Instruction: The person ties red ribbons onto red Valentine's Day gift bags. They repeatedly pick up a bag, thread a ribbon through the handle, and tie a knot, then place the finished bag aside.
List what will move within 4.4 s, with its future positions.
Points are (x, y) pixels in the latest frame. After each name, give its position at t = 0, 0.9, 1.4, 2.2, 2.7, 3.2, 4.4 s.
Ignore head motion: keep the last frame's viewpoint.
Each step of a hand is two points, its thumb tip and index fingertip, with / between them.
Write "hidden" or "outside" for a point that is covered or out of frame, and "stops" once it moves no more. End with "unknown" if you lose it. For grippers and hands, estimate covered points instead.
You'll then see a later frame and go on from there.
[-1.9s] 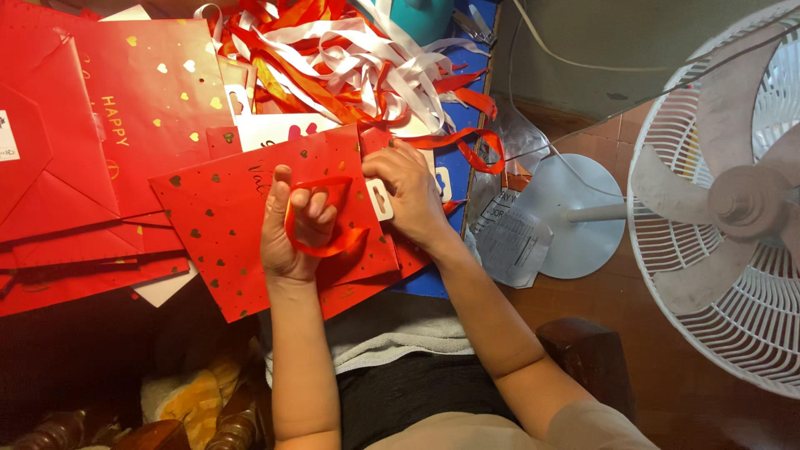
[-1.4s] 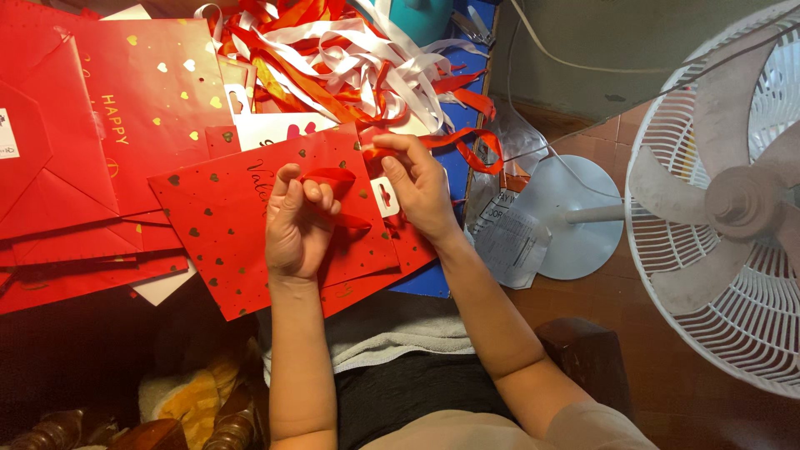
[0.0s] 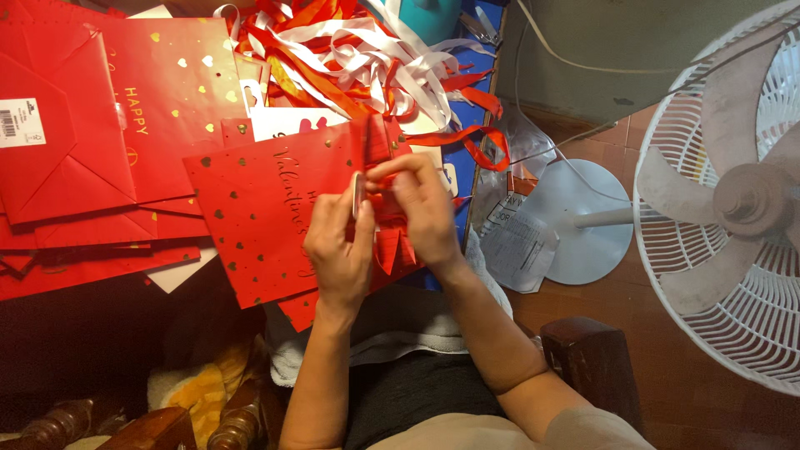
red Valentine's gift bag with script lettering and hearts: (294, 212) (327, 225) (322, 238) (304, 230) (365, 285) stops
red gift bag with barcode label: (115, 115) (115, 115) (115, 115) (115, 115) (117, 116) (82, 109) (294, 208)
red satin ribbon: (381, 206) (410, 192) (401, 195) (417, 191) stops
left hand: (365, 203)/(361, 177) (427, 223)/(418, 191) (412, 226)/(407, 200) (267, 162)/(236, 135) (237, 182)/(177, 120) (186, 138)/(178, 128) (390, 203)/(383, 183)
right hand: (414, 174)/(404, 163) (422, 198)/(420, 195) (426, 225)/(423, 219) (347, 235)/(335, 205) (356, 230)/(343, 206) (356, 230)/(344, 208) (406, 125)/(403, 91)

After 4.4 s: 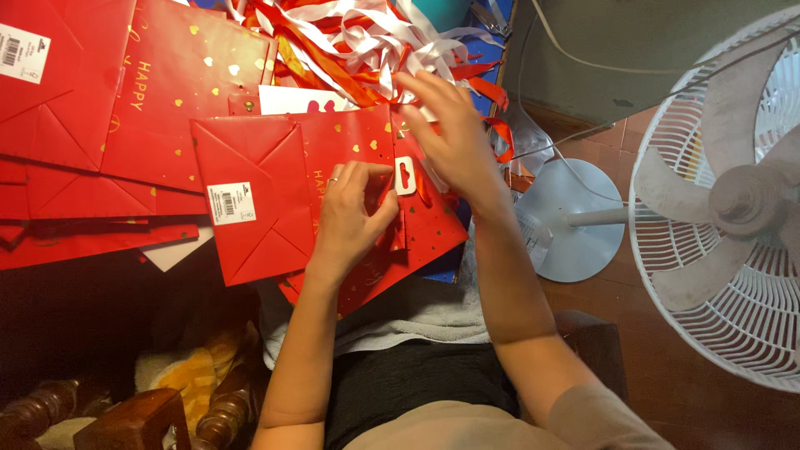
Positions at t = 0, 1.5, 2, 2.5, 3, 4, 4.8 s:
red gift bag with barcode label: (298, 190) (291, 179) stops
left hand: (392, 192)/(386, 172) (364, 199)/(363, 184) (368, 198)/(361, 188) (360, 205)/(364, 194) (362, 197)/(368, 194) (324, 179)/(328, 175) (323, 180)/(328, 181)
right hand: (411, 114)/(410, 81) (365, 190)/(369, 178) (377, 199)/(376, 188) (382, 200)/(384, 191) (385, 200)/(388, 195) (377, 197)/(378, 192) (382, 196)/(384, 188)

